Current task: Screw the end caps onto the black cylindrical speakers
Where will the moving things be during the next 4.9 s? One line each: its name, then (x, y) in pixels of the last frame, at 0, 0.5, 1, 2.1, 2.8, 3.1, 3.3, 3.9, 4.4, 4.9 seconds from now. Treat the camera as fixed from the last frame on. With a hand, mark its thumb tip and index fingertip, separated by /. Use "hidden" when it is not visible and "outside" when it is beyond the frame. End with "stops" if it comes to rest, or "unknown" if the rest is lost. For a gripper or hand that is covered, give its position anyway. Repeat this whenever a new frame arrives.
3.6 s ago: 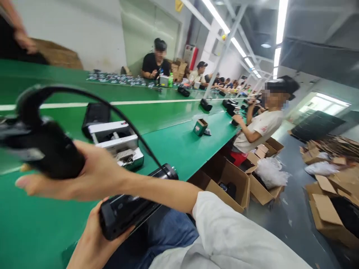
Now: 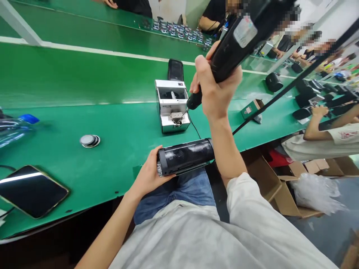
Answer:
black electric screwdriver: (230, 51) (205, 50) (240, 81) (224, 104) (207, 60) (213, 59) (218, 54) (201, 63) (283, 80) (280, 84)
right hand: (199, 39)/(206, 60) (181, 52)/(190, 55) (218, 69)/(227, 65) (199, 109)/(210, 108) (180, 52)/(190, 58) (193, 59)/(196, 60) (190, 53)/(196, 59) (179, 53)/(189, 60) (257, 70)/(267, 71) (248, 78)/(257, 80)

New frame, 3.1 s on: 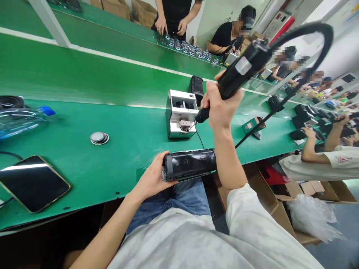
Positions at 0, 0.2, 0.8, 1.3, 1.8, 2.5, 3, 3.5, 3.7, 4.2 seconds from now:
black electric screwdriver: (229, 82) (233, 79) (216, 83) (285, 106) (283, 109) (279, 111) (254, 122) (250, 122) (255, 119) (241, 85)
black cylindrical speaker: (191, 165) (190, 165) (187, 166) (189, 164) (188, 164) (187, 165) (185, 167) (182, 168) (190, 163) (192, 164)
right hand: (214, 81)/(213, 80) (213, 77)/(213, 80) (199, 74)/(206, 79) (264, 95)/(272, 96) (258, 102)/(263, 103) (250, 111)/(255, 109) (238, 116)/(241, 122) (236, 117)/(239, 121) (239, 117)/(243, 117) (217, 77)/(225, 80)

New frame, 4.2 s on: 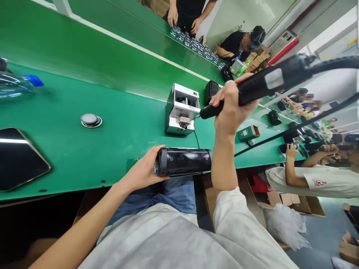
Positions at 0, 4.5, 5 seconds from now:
left hand: (167, 174)/(166, 147) (153, 172)/(171, 156) (166, 174)/(168, 150)

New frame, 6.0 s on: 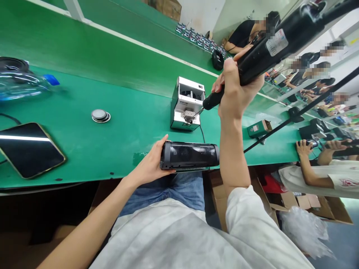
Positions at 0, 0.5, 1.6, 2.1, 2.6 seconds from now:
black electric screwdriver: (252, 64) (255, 67) hidden (219, 168) (211, 162)
right hand: (232, 48)/(231, 60) (228, 59)/(233, 65) unknown

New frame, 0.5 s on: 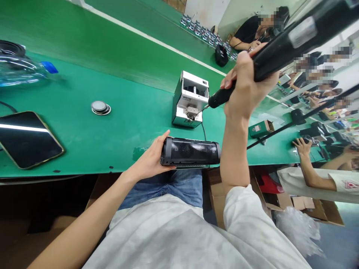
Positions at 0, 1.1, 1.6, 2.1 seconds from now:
black electric screwdriver: (266, 61) hidden (227, 166) (217, 159)

